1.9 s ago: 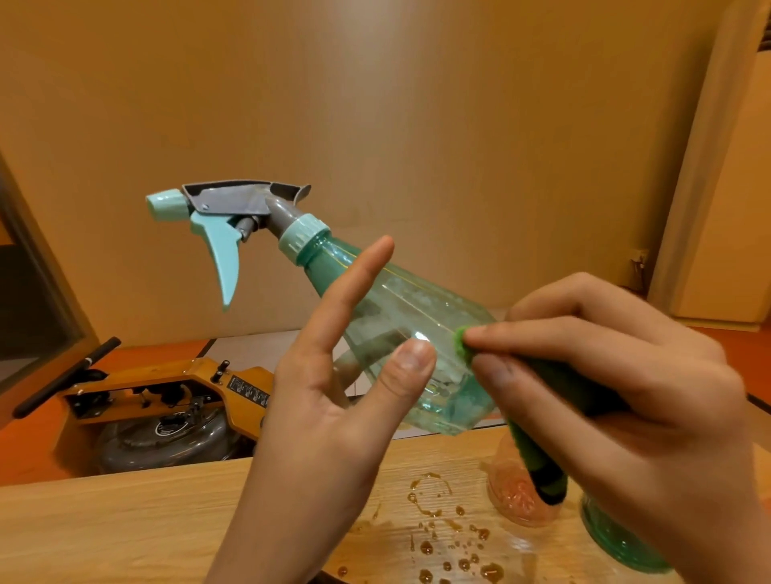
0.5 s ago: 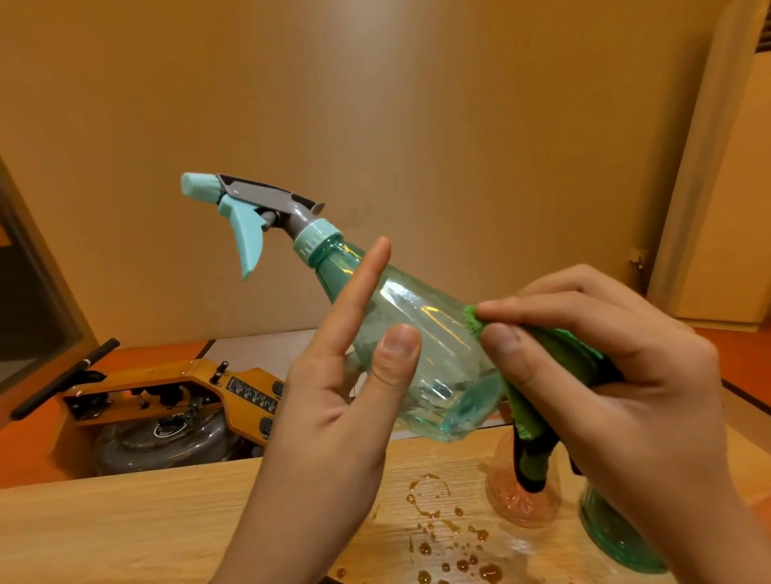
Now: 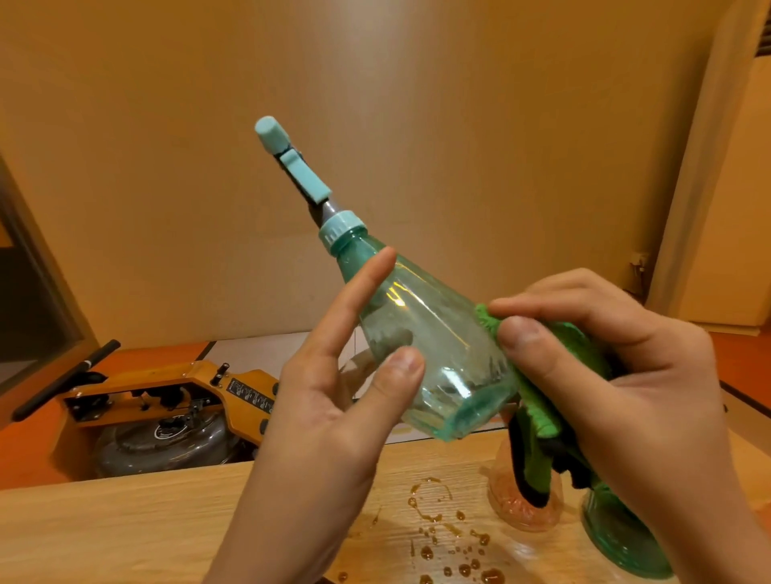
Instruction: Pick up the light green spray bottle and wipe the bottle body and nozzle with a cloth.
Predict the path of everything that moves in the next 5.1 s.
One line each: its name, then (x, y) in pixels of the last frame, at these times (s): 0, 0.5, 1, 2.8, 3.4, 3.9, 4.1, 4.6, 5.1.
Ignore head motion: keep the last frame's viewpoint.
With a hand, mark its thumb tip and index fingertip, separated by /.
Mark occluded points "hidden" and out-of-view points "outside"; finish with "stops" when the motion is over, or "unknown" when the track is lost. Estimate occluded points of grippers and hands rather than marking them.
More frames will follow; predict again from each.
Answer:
light green spray bottle with teal trigger: (410, 319) (423, 319) (417, 315) (439, 318) (429, 310) (424, 309) (425, 311) (417, 309) (414, 303)
green cloth with black trim: (552, 395) (539, 392) (539, 395) (555, 370) (545, 406) (547, 386) (536, 390) (522, 403) (516, 407)
left hand: (434, 361)/(406, 255) (458, 386)/(441, 270) (453, 380)/(434, 272) (422, 345)/(427, 257) (415, 343)/(408, 249) (426, 312)/(406, 237) (409, 316)/(400, 241) (388, 324)/(394, 240) (371, 318)/(384, 231)
right hand: (503, 332)/(491, 320) (524, 305)/(516, 300) (490, 343)/(477, 318) (514, 309)/(521, 283) (487, 362)/(480, 343) (508, 342)/(510, 308) (493, 339)/(494, 321) (464, 364)/(462, 334) (448, 387)/(451, 377)

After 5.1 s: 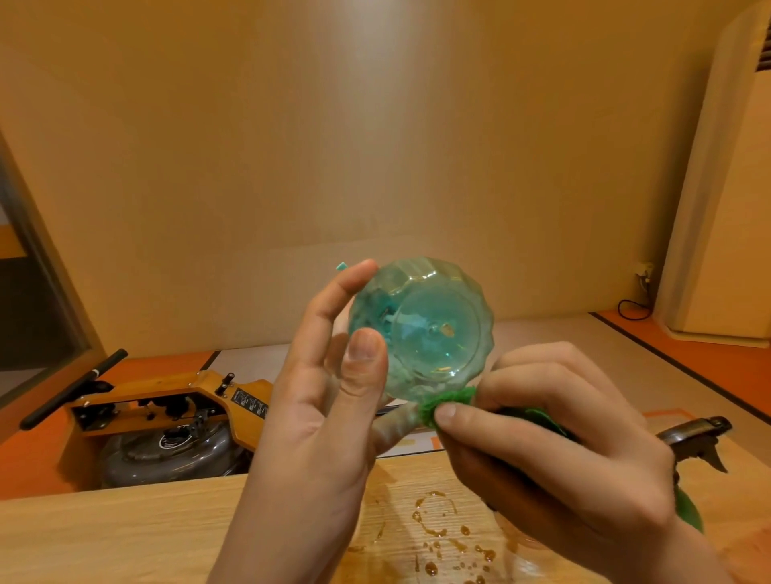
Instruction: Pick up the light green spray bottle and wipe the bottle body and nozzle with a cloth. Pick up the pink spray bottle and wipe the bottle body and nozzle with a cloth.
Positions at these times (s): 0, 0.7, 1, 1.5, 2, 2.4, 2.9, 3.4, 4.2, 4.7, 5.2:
light green spray bottle with teal trigger: (419, 325) (421, 331) (425, 331) (432, 348) (446, 432) (456, 575) outside outside outside outside outside
green cloth with black trim: (518, 424) (517, 428) (528, 419) (534, 408) (602, 532) outside outside outside outside outside outside
left hand: (379, 340)/(390, 256) (403, 327)/(391, 264) (404, 333)/(398, 264) (437, 392)/(442, 308) (507, 564)/(527, 430) outside/(446, 564) outside outside outside outside outside
right hand: (452, 404)/(455, 394) (462, 387)/(470, 365) (484, 366)/(488, 352) (539, 337)/(527, 328) (543, 444)/(496, 394) outside outside outside outside outside outside

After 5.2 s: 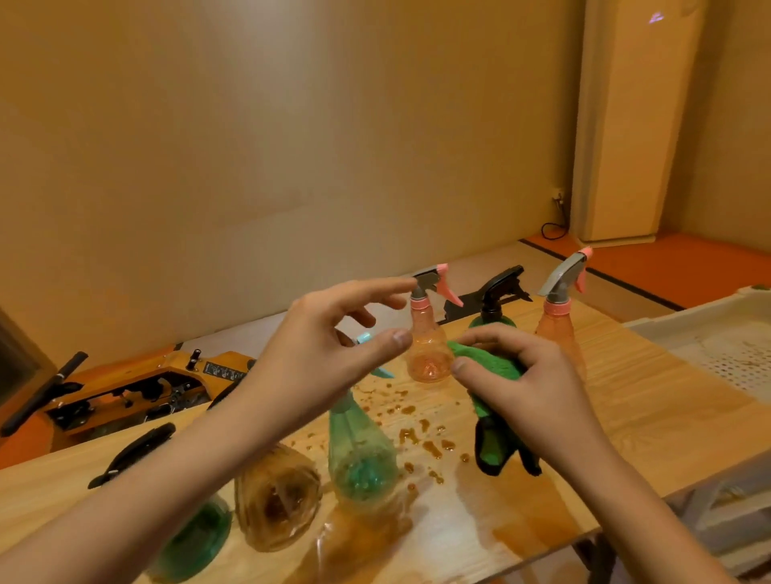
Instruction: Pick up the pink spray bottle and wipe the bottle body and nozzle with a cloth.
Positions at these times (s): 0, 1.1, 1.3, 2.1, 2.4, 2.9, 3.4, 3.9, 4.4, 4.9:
green cloth with black trim: (494, 409) (485, 354) (477, 348) (480, 327) (449, 338) (407, 311) (348, 263) (347, 264) (346, 247) (340, 268)
pink spray bottle with grey head: (428, 337) (426, 338) (428, 329) (444, 375) (440, 393) (382, 382) (316, 367) (312, 356) (305, 374) (306, 367)
left hand: (412, 329)/(424, 277) (414, 290)/(425, 274) (412, 274)/(425, 252) (375, 256)/(396, 225) (402, 294)/(389, 239) (348, 309)/(336, 235) (277, 282)/(266, 217) (268, 282)/(261, 225) (255, 270)/(255, 216) (257, 267)/(255, 215)
right hand: (454, 362)/(453, 346) (463, 308)/(458, 292) (457, 298)/(451, 282) (447, 251)/(433, 226) (428, 272)/(412, 247) (376, 256)/(384, 243) (321, 250)/(313, 220) (328, 227)/(318, 192) (318, 223)/(307, 193) (312, 241)/(304, 212)

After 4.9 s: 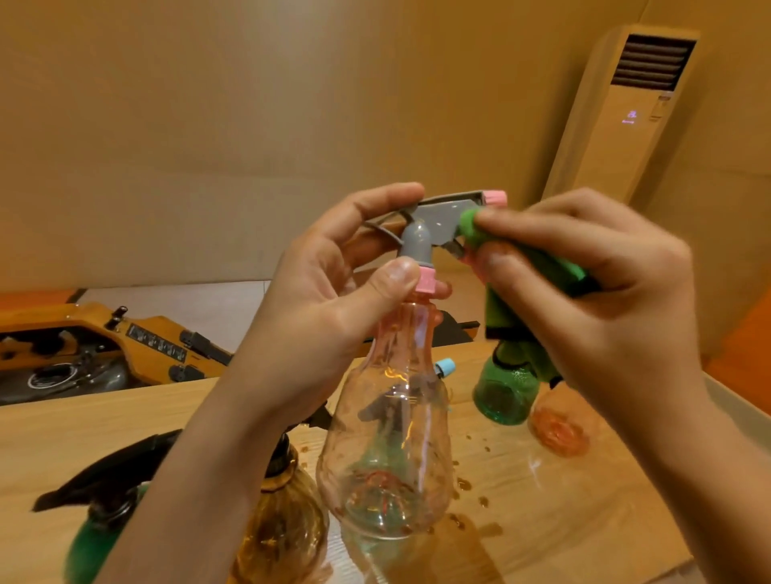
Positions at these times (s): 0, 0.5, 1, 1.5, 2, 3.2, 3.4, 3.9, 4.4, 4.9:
green cloth with black trim: (524, 295) (514, 299) (543, 276) (533, 326) (510, 318) (495, 259) (482, 271) (498, 256) (492, 262) (485, 270)
pink spray bottle with grey head: (395, 391) (388, 391) (393, 395) (383, 375) (381, 369) (414, 365) (408, 367) (405, 363) (400, 364) (400, 367)
left hand: (411, 265)/(419, 199) (411, 265)/(418, 201) (418, 276)/(431, 208) (391, 257)/(399, 185) (390, 252)/(397, 182) (416, 277)/(427, 198) (414, 275)/(426, 197) (409, 271)/(421, 194) stops
right hand: (492, 252)/(490, 215) (488, 249)/(486, 214) (511, 239)/(510, 203) (498, 285)/(484, 249) (476, 275)/(463, 248) (455, 226)/(449, 209) (454, 235)/(445, 214) (461, 224)/(456, 202) (460, 232)/(452, 211) (445, 236)/(443, 223)

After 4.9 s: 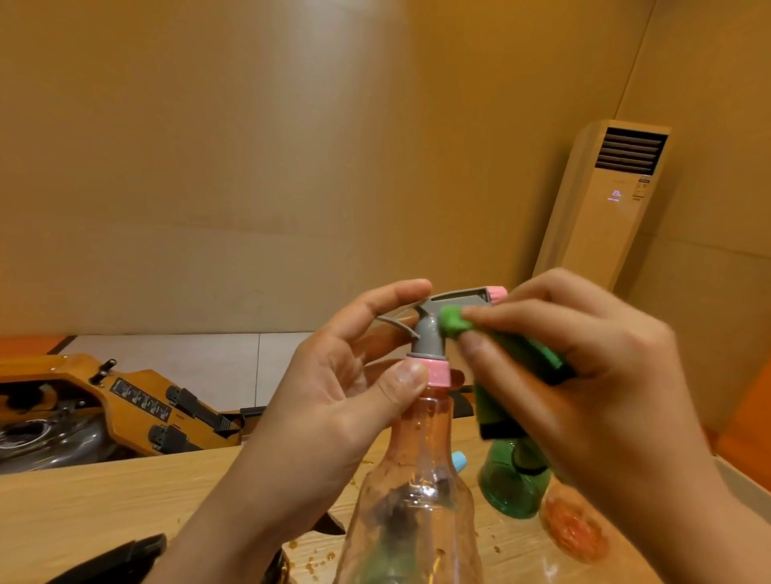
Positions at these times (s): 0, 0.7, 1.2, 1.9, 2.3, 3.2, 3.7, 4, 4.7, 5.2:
green cloth with black trim: (506, 373) (502, 399) (523, 399) (540, 405) (574, 396) (596, 372) (593, 400) (582, 389) (580, 374) (589, 375)
pink spray bottle with grey head: (417, 479) (421, 471) (461, 482) (441, 476) (447, 485) (460, 491) (445, 489) (443, 485) (462, 490) (446, 482)
left hand: (423, 372)/(437, 296) (449, 386)/(436, 297) (448, 384)/(454, 306) (480, 387)/(472, 290) (492, 401)/(482, 300) (508, 426)/(497, 309) (491, 412)/(488, 320) (501, 414)/(478, 307) (490, 442)/(433, 279) (487, 425)/(430, 269)
right hand: (465, 336)/(462, 320) (461, 354)/(455, 341) (479, 343)/(471, 332) (491, 349)/(472, 325) (509, 335)/(481, 319) (529, 297)/(503, 292) (529, 349)/(501, 334) (507, 365)/(494, 336) (525, 340)/(514, 323) (539, 339)/(531, 317)

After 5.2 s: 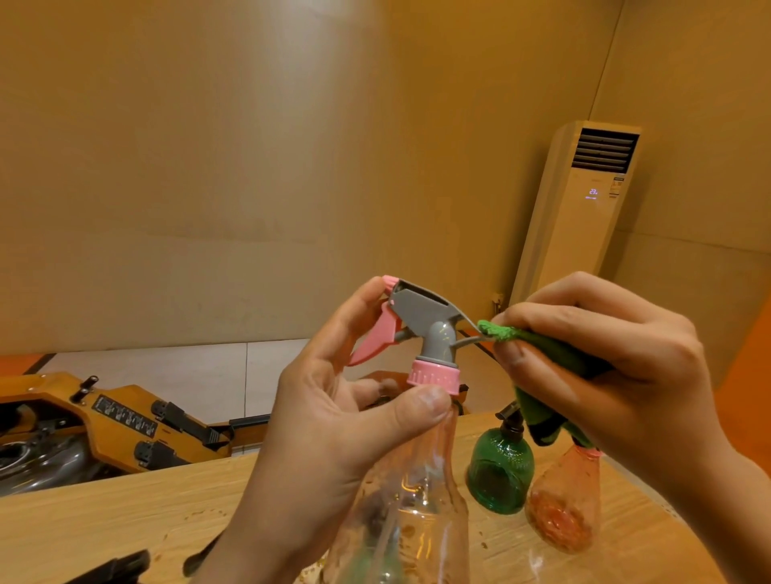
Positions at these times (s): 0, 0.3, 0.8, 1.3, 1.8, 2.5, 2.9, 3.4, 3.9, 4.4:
green cloth with black trim: (548, 373) (560, 372) (508, 379) (499, 381) (492, 407) (504, 373) (488, 357) (483, 355) (492, 359) (508, 379)
pink spray bottle with grey head: (416, 482) (413, 479) (413, 488) (414, 487) (409, 486) (414, 483) (421, 498) (416, 497) (417, 503) (407, 490)
left hand: (453, 425)/(398, 278) (481, 418)/(401, 270) (451, 417)/(401, 282) (452, 412)/(396, 268) (452, 412)/(395, 270) (458, 413)/(400, 264) (459, 422)/(429, 284) (466, 430)/(424, 281) (464, 434)/(433, 289) (452, 431)/(422, 287)
right hand: (503, 341)/(495, 320) (520, 334)/(506, 310) (470, 353)/(455, 339) (474, 350)/(459, 330) (445, 366)/(445, 345) (457, 338)/(462, 325) (454, 319)/(454, 303) (452, 318)/(448, 295) (458, 325)/(454, 302) (458, 329)/(444, 313)

